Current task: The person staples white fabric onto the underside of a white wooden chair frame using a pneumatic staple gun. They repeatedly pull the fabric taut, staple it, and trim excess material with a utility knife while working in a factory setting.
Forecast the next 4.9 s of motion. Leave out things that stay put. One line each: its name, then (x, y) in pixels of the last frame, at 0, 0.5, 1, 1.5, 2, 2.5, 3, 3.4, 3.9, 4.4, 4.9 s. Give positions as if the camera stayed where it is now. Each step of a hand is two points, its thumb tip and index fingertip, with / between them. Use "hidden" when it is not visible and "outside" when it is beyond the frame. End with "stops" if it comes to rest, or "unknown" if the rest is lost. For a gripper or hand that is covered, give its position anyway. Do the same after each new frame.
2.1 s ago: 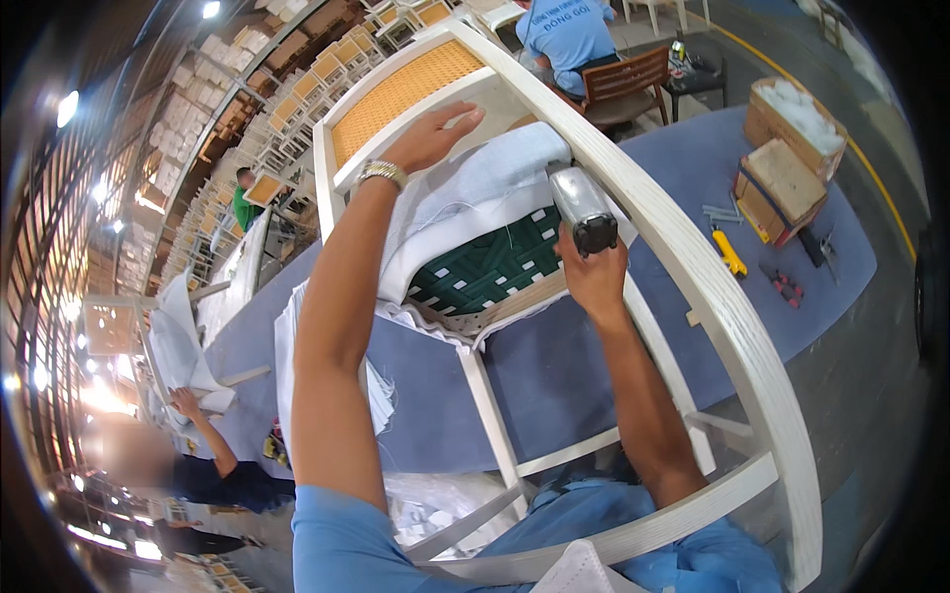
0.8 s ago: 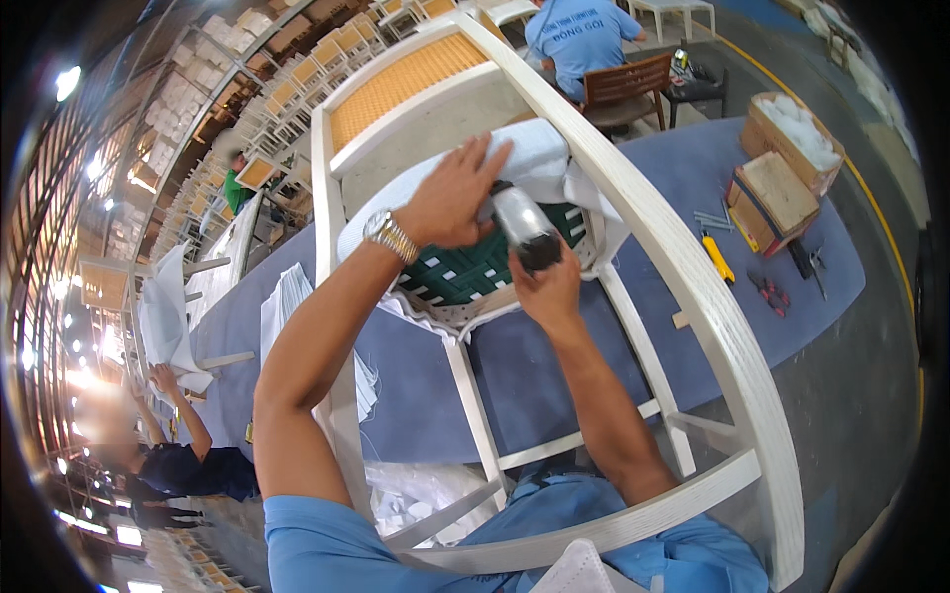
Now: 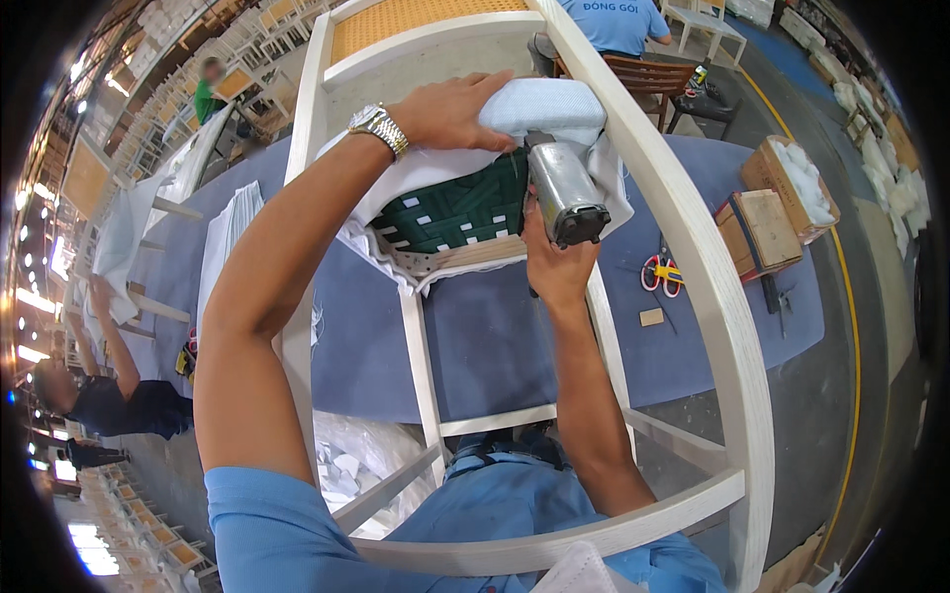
white wooden chair with fabric-covered seat: (468, 215) (462, 214) (461, 211) (482, 204) (474, 208) (481, 224) (489, 227) (466, 214) (469, 211) (473, 210) (465, 209)
silver pneumatic staple gun: (564, 188) (523, 188) (555, 188) (520, 320) (520, 349) stops
yellow-handled screwdriver: (667, 273) (667, 273) (667, 273) (667, 273) (667, 273) (667, 273) (670, 281) (642, 334) (577, 432) (520, 220) (517, 208)
left hand: (506, 147)/(503, 74) (486, 140)/(504, 69) (490, 157)/(521, 88) (488, 112)/(462, 82) (455, 140)/(444, 77) (486, 169)/(461, 101) (463, 211)/(455, 145) (469, 116)/(445, 77) (498, 138)/(471, 79) (481, 155)/(463, 82) (468, 148)/(458, 86)
right hand: (522, 211)/(533, 207) (496, 227)/(520, 184) (512, 217)/(537, 199) (500, 329)/(517, 303) (571, 458)/(568, 447) (673, 288)/(683, 273) (672, 293)/(680, 278) (631, 392)/(639, 374) (575, 425)/(581, 405) (528, 246)/(545, 211) (537, 231)/(541, 199)

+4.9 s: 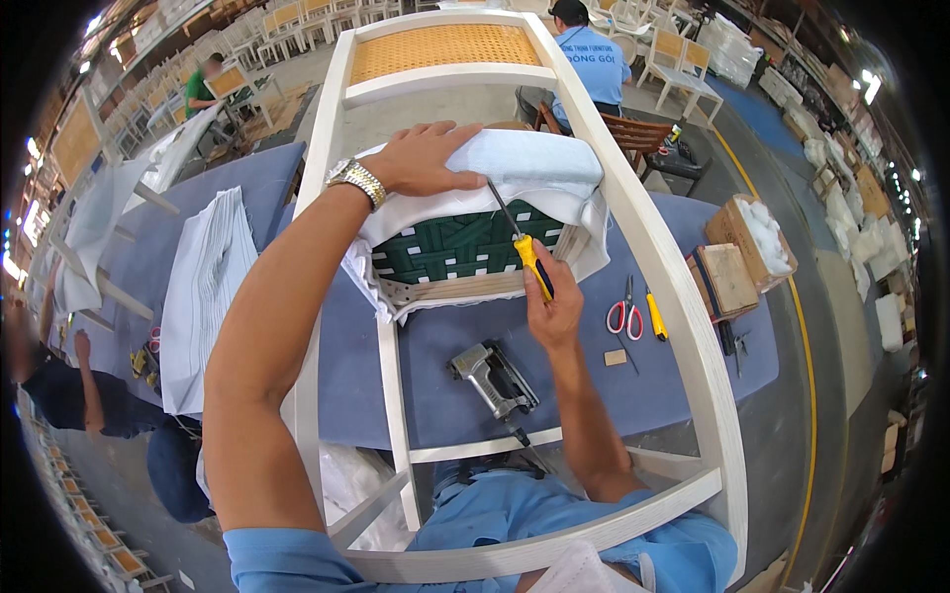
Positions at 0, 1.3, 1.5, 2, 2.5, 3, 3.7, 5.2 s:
white wooden chair with fabric-covered seat: (463, 245) (459, 250) (465, 247) (472, 241) (467, 243) (464, 242) (487, 244) (454, 242)
silver pneumatic staple gun: (493, 380) (493, 380) (493, 380) (493, 380) (493, 380) (493, 380) (493, 380) (503, 232)
yellow-handled screwdriver: (525, 249) (501, 241) (504, 240) (504, 242) (504, 240) (501, 241) (623, 339) hidden
left hand: (479, 189)/(475, 128) (430, 172)/(453, 121) (434, 170)/(456, 121) (468, 180)/(473, 123) (464, 189)/(469, 130) (493, 185)/(472, 128) (562, 428)/(563, 408) (473, 186)/(501, 121)
right hand: (530, 272)/(538, 243) (498, 261)/(502, 232) (499, 258)/(508, 229) (498, 259)/(500, 248) (501, 247)/(504, 249) (512, 233)/(483, 266) (600, 347)/(610, 346) (481, 252)/(499, 236)

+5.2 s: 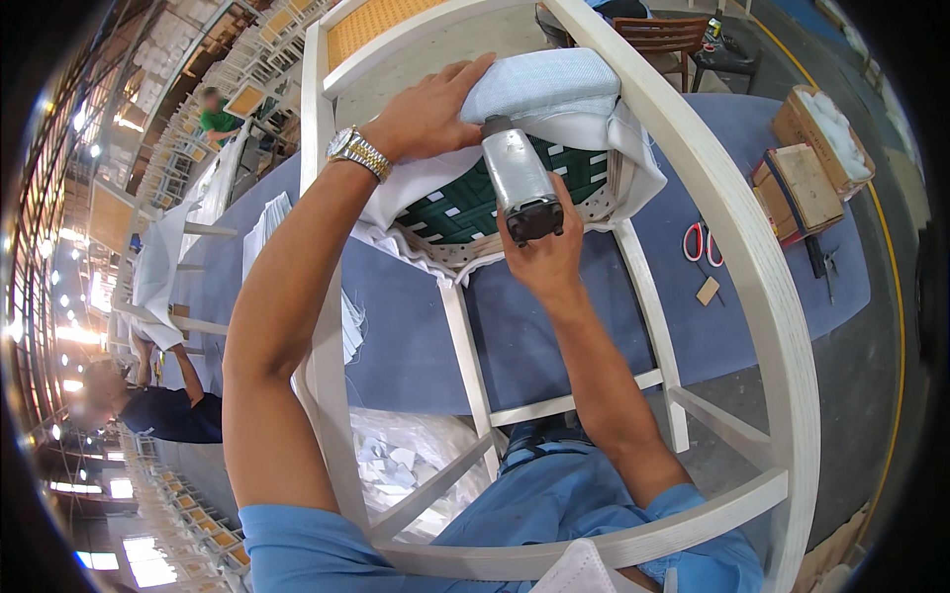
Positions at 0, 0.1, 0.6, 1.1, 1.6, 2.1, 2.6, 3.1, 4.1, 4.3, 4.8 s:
white wooden chair with fabric-covered seat: (475, 200) (474, 199) (493, 195) (490, 195) (480, 202) (481, 195) (496, 188) (484, 200) (501, 184) stops
silver pneumatic staple gun: (520, 178) (516, 183) (508, 186) (548, 168) (546, 173) (484, 193) (472, 196) (526, 175) (459, 206) (464, 202) (451, 205)
left hand: (481, 133)/(487, 55) (479, 131)/(488, 54) (473, 132)/(493, 56) (480, 106)/(487, 66) (477, 116)/(463, 66) (450, 140)/(464, 64) (457, 144)/(464, 65) (452, 180)/(477, 111) (435, 147)/(447, 73) (437, 147)/(447, 72) (452, 153)/(445, 77)
right hand: (502, 205)/(512, 185) (499, 213)/(513, 188) (496, 221)/(507, 181) (530, 193)/(550, 164) (518, 214)/(531, 185) (482, 234)/(491, 173) (479, 238)/(483, 172) (504, 210)/(524, 171) (456, 237)/(472, 178) (460, 237)/(472, 191) (460, 248)/(460, 183)

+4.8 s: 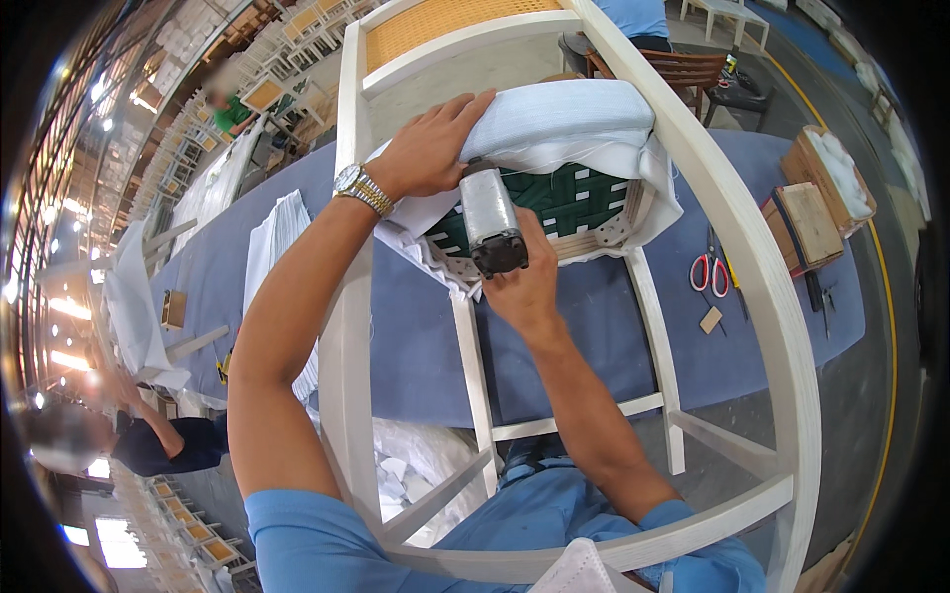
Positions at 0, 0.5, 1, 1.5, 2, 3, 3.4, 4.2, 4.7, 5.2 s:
white wooden chair with fabric-covered seat: (531, 205) (532, 208) (520, 264) (454, 349) (444, 264) (521, 221) (510, 231) (545, 208) (535, 206) (537, 213)
silver pneumatic staple gun: (490, 218) (526, 242) (603, 366) (616, 384) (596, 397) (559, 227) (525, 224) (490, 231) (529, 239) (475, 249)
left hand: (488, 168)/(490, 93) (478, 176)/(493, 101) (335, 398)/(357, 365) (405, 500)/(427, 509) (457, 564)/(445, 545) (497, 163)/(493, 93) (484, 173)/(492, 92) (468, 190)/(503, 110) (463, 160)/(478, 101) (447, 188)/(472, 108)
right hand: (489, 261)/(498, 198) (513, 274)/(525, 239) (587, 391)/(599, 385) (608, 413)/(615, 398) (608, 425)/(602, 383) (517, 242)/(540, 222) (494, 248)/(518, 223) (474, 261)/(496, 226) (497, 261)/(523, 229) (460, 275)/(482, 227)

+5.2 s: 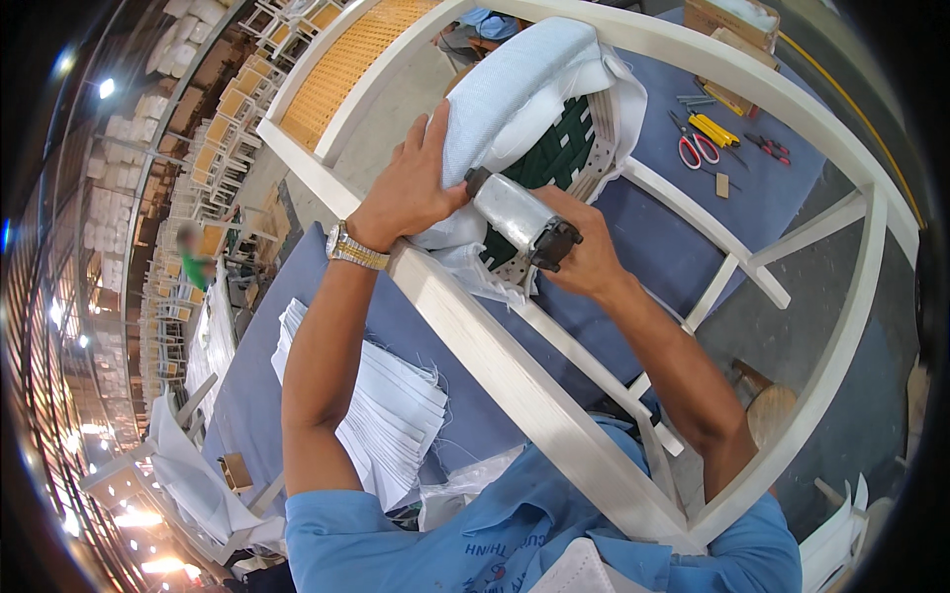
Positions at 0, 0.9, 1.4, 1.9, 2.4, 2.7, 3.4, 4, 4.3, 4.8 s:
silver pneumatic staple gun: (522, 218) (531, 220) (496, 244) (492, 253) (488, 261) (487, 263) (490, 269) (498, 263) (574, 231) (631, 162)
left hand: (456, 187)/(438, 105) (438, 197)/(418, 134) (434, 214)/(410, 130) (435, 226)/(415, 128) (425, 231)/(399, 153) (427, 233)/(398, 152) (449, 103)/(442, 131) (458, 171)/(443, 111) (462, 84)/(461, 85) outside
right hand: (522, 250)/(517, 195) (517, 249)/(521, 204) (501, 277)/(489, 222) (498, 286)/(486, 229) (494, 292)/(485, 236) (492, 295)/(484, 237) (493, 301)/(482, 250) (510, 290)/(497, 240) (573, 262)/(566, 219) (608, 184)/(615, 172)

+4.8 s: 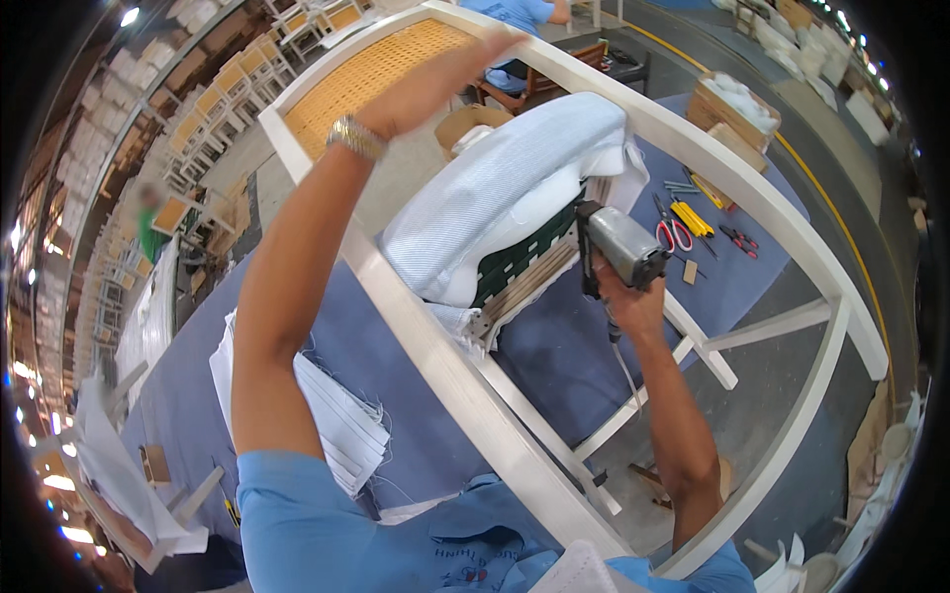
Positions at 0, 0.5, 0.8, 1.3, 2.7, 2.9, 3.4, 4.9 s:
silver pneumatic staple gun: (620, 245) (662, 223) (639, 195) (607, 186) (588, 205) (612, 204) (604, 229) (604, 309)
left hand: (500, 44)/(531, 44) (497, 57)/(509, 87) (538, 89)/(550, 117) (582, 131)/(550, 89) (530, 183)/(517, 111) (549, 249)/(570, 163) (471, 96)/(479, 128) (406, 98)/(418, 77)
right hand: (595, 263)/(602, 251) (637, 238)/(641, 224) (616, 216)/(619, 197) (585, 206)/(596, 190) (565, 232)/(575, 210) (586, 226)/(594, 203) (578, 248)/(580, 226) (583, 321)/(585, 314)

